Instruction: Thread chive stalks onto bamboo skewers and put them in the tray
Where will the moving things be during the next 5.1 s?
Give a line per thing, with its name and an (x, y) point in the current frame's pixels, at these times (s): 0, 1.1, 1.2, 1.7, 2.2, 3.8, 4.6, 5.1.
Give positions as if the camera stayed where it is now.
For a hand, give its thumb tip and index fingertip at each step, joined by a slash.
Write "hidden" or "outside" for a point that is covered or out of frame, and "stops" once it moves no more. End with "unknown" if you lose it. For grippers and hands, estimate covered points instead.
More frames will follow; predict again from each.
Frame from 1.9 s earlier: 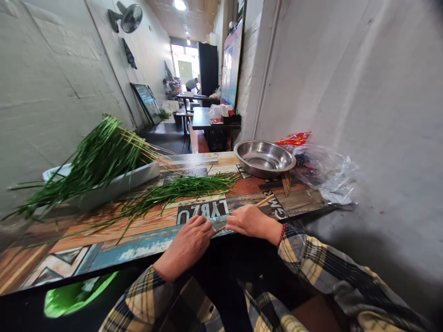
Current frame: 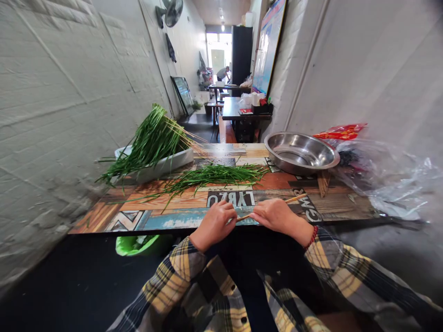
bunch of bamboo skewers: (274, 207) (271, 207) (262, 211) (255, 210) (300, 185) (304, 185) stops
left hand: (237, 217)/(235, 224) (234, 211)/(234, 215) (235, 210)/(234, 215) (235, 206)/(231, 215) (205, 200)/(203, 206) (247, 172)/(249, 173) (246, 171)/(249, 172) (247, 168)/(248, 170)
right hand: (251, 216)/(259, 217) (253, 214)/(260, 213) (253, 213)/(260, 212) (258, 214)/(264, 210) (298, 186)/(298, 186) unknown

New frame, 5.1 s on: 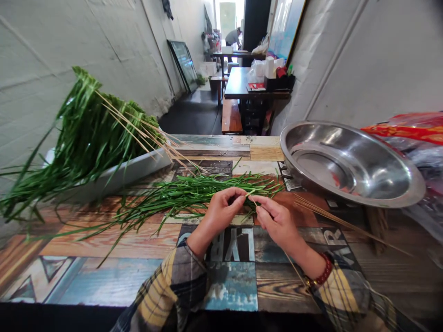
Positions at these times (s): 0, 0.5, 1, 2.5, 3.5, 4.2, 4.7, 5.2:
single bamboo skewer: (282, 249) (283, 252) (283, 252) (281, 255) (286, 240) (287, 241) (287, 248) (285, 249)
green chive stalk: (246, 196) (246, 197) (247, 198) (247, 201) (257, 197) (255, 198) (252, 204) (252, 206)
green chive stalk: hidden hidden hidden hidden hidden (245, 187) (251, 193) (250, 200)
left hand: (246, 198)/(248, 199) (246, 198)/(248, 199) (244, 199)/(248, 202) (248, 200)/(247, 204) (245, 187)/(248, 189) (242, 190)/(245, 192) (251, 197)/(252, 195) (250, 198)/(250, 200)
right hand: (257, 211)/(248, 202) (258, 214)/(246, 201) (258, 214)/(246, 201) (253, 210)/(247, 210) (264, 198)/(262, 202) (265, 202)/(261, 205) (262, 207)/(257, 208) (260, 211)/(255, 210)

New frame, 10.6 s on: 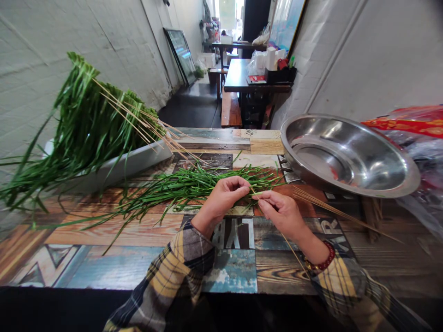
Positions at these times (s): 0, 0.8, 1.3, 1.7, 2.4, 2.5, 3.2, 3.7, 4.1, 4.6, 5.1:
single bamboo skewer: (282, 234) (281, 235) (282, 235) (282, 236) (284, 236) (284, 236) (287, 231) (275, 246) (273, 249) (272, 248) (279, 237)
green chive stalk: (250, 197) (251, 199) (251, 200) (252, 200) (253, 197) (253, 198) (257, 192) (245, 218) (243, 220) (242, 218) (248, 197)
green chive stalk: (250, 189) (252, 193) (251, 189) (253, 190) (254, 188) (254, 188) (258, 190) (248, 217) (245, 220) (244, 218) hidden
left hand: (253, 190)/(250, 191) (255, 193)/(250, 197) (256, 187)/(251, 196) (256, 188)/(249, 198) (251, 184)/(255, 185) (253, 187)/(256, 188) (235, 178)/(238, 169) (246, 185)/(255, 180) (230, 178)/(231, 176) (234, 179)/(235, 180) (237, 178)/(238, 182)
right hand: (260, 202)/(253, 201) (258, 200)/(254, 204) (257, 199)/(257, 205) (258, 199)/(258, 208) (260, 195)/(259, 202) (260, 195)/(259, 202) (266, 193)/(266, 199) (254, 230)/(258, 235) (255, 234)/(258, 242) (254, 231)/(257, 239) (261, 200)/(255, 199)

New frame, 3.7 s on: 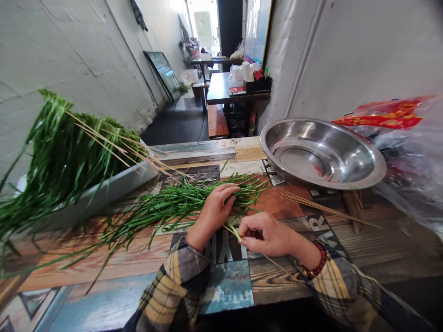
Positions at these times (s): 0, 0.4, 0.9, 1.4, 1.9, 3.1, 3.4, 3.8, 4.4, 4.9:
single bamboo skewer: (263, 255) (262, 258) (261, 257) (269, 244) (271, 236) (272, 242) stops
green chive stalk: (233, 231) (230, 233) (230, 231) (236, 208) (241, 207) (241, 209) (241, 208) stops
green chive stalk: hidden hidden hidden (224, 189) (236, 193) stops
left hand: (233, 196)/(241, 190) (217, 191)/(219, 189) (221, 191)/(224, 192) (223, 190)/(225, 194) (234, 195)/(239, 195) (234, 195)/(237, 194) (234, 195)/(237, 194) (234, 195)/(237, 194) (234, 195)/(237, 197) (233, 193)/(236, 198)
right hand: (241, 242)/(247, 247) (243, 246)/(247, 253) (242, 243)/(245, 250) (248, 209)/(242, 208) (250, 207)/(243, 202) (245, 207)/(237, 196) (246, 208)/(236, 195) (246, 209)/(235, 195) (246, 207)/(237, 196) (244, 207)/(240, 192)

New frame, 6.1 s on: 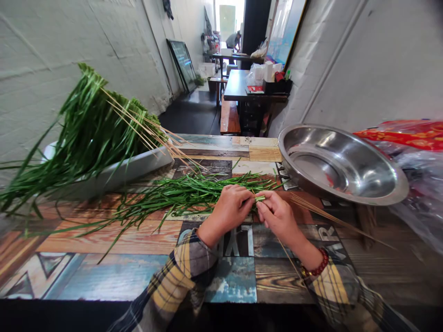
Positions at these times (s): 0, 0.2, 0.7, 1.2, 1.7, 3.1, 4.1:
green chive stalk: (256, 200) (259, 196) (249, 205) (243, 211) (245, 211) (254, 206) (255, 205)
green chive stalk: (258, 197) (261, 193) (252, 204) (247, 210) (249, 210) hidden hidden
green chive stalk: hidden hidden hidden hidden (239, 193) (252, 193) (253, 193)
left hand: (255, 199)/(254, 205) (248, 194)/(249, 196) (237, 184)/(239, 183) (235, 185)/(232, 189) (238, 196)/(236, 197) (249, 193)/(252, 196) (250, 192)/(254, 196)
right hand: (258, 203)/(255, 199) (263, 197)/(263, 196) (257, 208)/(256, 205) (255, 215)/(252, 212) (254, 216)/(253, 213) (259, 204)/(252, 196) (259, 204)/(251, 196)

